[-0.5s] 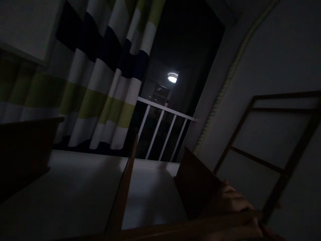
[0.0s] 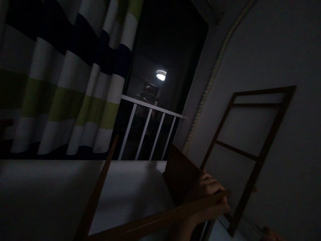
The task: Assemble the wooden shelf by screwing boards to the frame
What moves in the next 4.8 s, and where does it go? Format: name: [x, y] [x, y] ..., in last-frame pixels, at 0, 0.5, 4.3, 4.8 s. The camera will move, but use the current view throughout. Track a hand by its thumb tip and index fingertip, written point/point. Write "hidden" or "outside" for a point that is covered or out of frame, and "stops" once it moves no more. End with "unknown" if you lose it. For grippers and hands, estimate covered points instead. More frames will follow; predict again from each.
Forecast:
wooden shelf frame with boards: [153, 222] [159, 216] [90, 214] [95, 210]
small metal hex key: hidden [244, 199] hidden outside

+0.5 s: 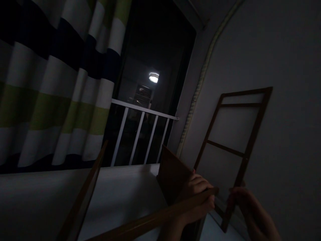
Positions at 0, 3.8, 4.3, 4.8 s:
wooden shelf frame with boards: [150, 221] [77, 227] [83, 222] [82, 218]
small metal hex key: [230, 195] hidden outside outside
right hand: [239, 204]/[232, 194] outside outside outside

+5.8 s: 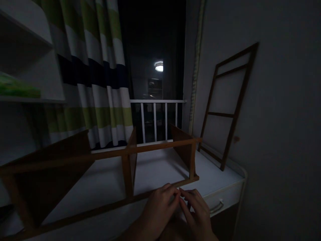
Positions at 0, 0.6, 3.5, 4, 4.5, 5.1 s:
wooden shelf frame with boards: [127, 164] [127, 164] hidden [148, 159] stops
small metal hex key: [183, 195] [209, 171] [198, 176] [195, 177] stops
small metal screw: [178, 189] [198, 167] hidden hidden hidden hidden
left hand: [178, 194]/[181, 199] [195, 175]/[199, 169] unknown
right hand: [183, 203]/[179, 192] [203, 176]/[201, 170] [196, 181]/[197, 182] [195, 181]/[195, 184] [196, 181]/[194, 183] [198, 179]/[193, 181]

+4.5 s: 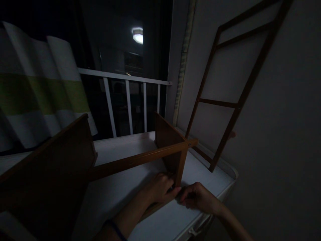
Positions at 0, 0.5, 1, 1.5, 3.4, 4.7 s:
wooden shelf frame with boards: [109, 168] [105, 171] [103, 172] [106, 171] [105, 173] [78, 186]
small metal hex key: [182, 193] [183, 190] [183, 189] [183, 191] hidden [190, 202]
small metal screw: hidden hidden [177, 197] [178, 196] [179, 203] [179, 203]
left hand: [178, 189]/[174, 188] [179, 190]/[175, 187] [179, 190]/[173, 189] [170, 191]/[173, 186] [169, 182]/[174, 177] [178, 188]/[178, 183]
right hand: [183, 202]/[180, 205] [186, 197]/[179, 201] [182, 198]/[179, 201] [181, 198]/[181, 191] [196, 193]/[190, 184] [191, 204]/[188, 203]

